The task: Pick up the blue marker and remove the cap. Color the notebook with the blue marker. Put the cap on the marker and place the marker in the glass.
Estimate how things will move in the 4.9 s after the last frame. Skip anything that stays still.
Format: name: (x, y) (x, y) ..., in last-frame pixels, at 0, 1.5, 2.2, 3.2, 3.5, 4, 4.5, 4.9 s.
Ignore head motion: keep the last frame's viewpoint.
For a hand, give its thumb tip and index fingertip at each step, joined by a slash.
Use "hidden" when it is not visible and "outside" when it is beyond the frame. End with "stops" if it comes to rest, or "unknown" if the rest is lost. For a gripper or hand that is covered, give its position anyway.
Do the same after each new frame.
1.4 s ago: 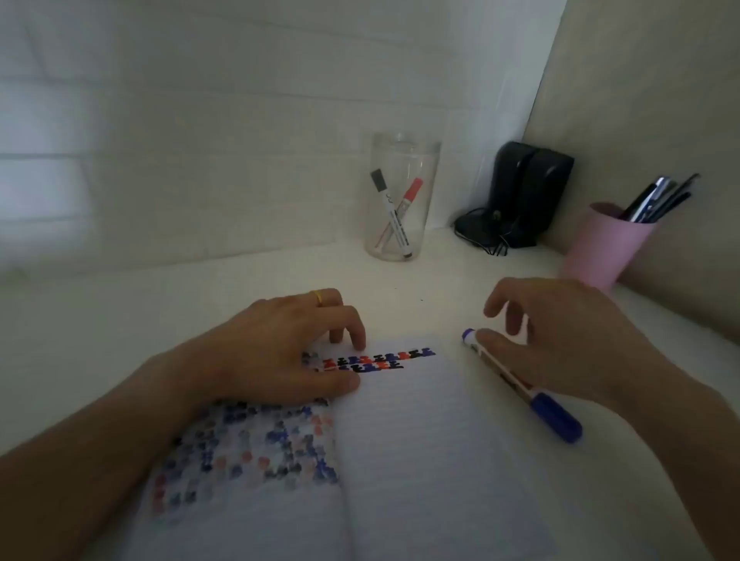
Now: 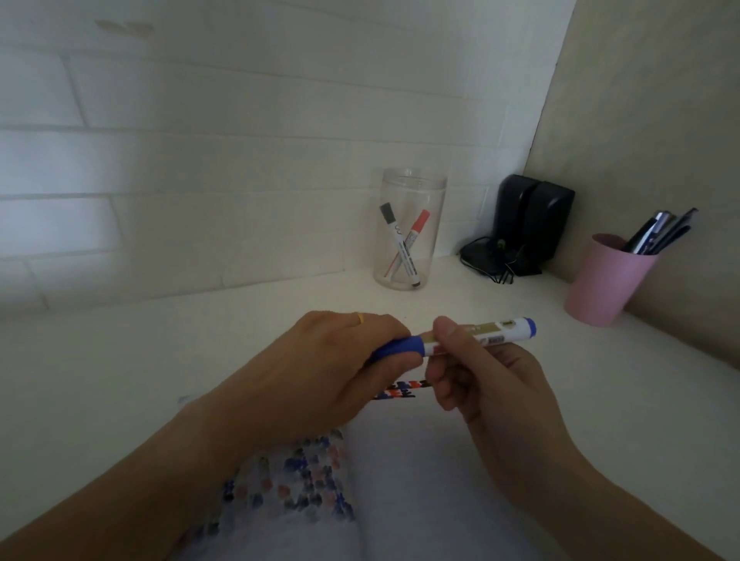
white marker with blue end: (472, 337) (478, 358) (476, 359) (474, 361) (480, 359) (477, 340) (452, 341) (444, 337)
blue marker cap: (397, 348) (355, 357) (355, 358) (354, 358) (354, 359) (349, 350) (345, 305) (346, 319)
left hand: (417, 355)/(408, 352) (349, 365)/(364, 368) (350, 367)/(370, 367) (350, 371)/(365, 373) (359, 367)/(368, 372) (347, 364)/(361, 366) (337, 309)/(355, 315) (351, 335)/(346, 312)
right hand: (442, 328)/(425, 350) (437, 371)/(441, 375) (436, 374)/(438, 379) (433, 375)/(436, 379) (438, 374)/(441, 378) (451, 341)/(436, 323) (456, 342)/(436, 336) (448, 352)/(448, 338)

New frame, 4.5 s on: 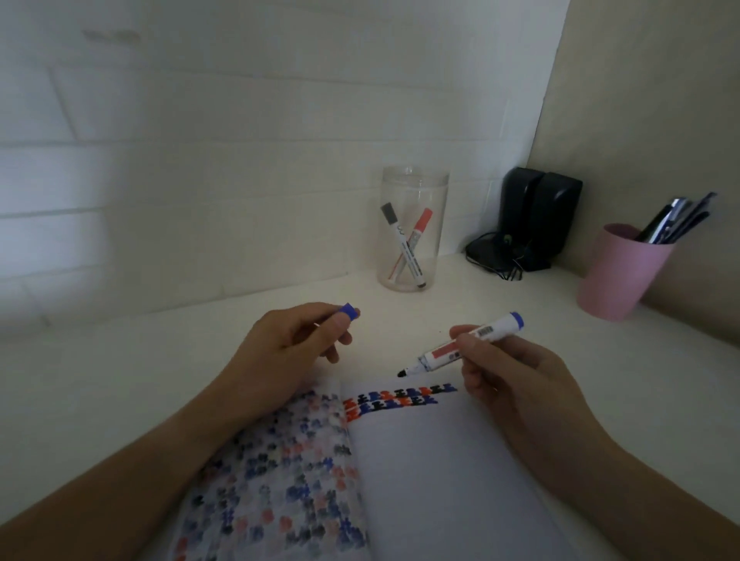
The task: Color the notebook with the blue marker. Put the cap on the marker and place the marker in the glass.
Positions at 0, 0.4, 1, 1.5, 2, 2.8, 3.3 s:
white marker with blue end: (462, 345) (454, 341) (448, 352) (439, 378) (457, 373) (408, 154) (421, 202)
blue marker cap: (348, 312) (349, 327) (367, 339) (368, 355) (415, 333) (434, 99) (425, 152)
left hand: (340, 316)/(359, 322) (355, 342)/(349, 319) (368, 347)/(372, 323) (378, 359)/(382, 343) (369, 327)/(380, 303) (324, 325)/(331, 343) (325, 325)/(337, 341)
right hand: (466, 347)/(445, 340) (459, 359)/(457, 343) (446, 359)/(439, 344) (435, 394)/(433, 373) (437, 359)/(441, 343) (424, 126)/(435, 74) (427, 151)/(424, 139)

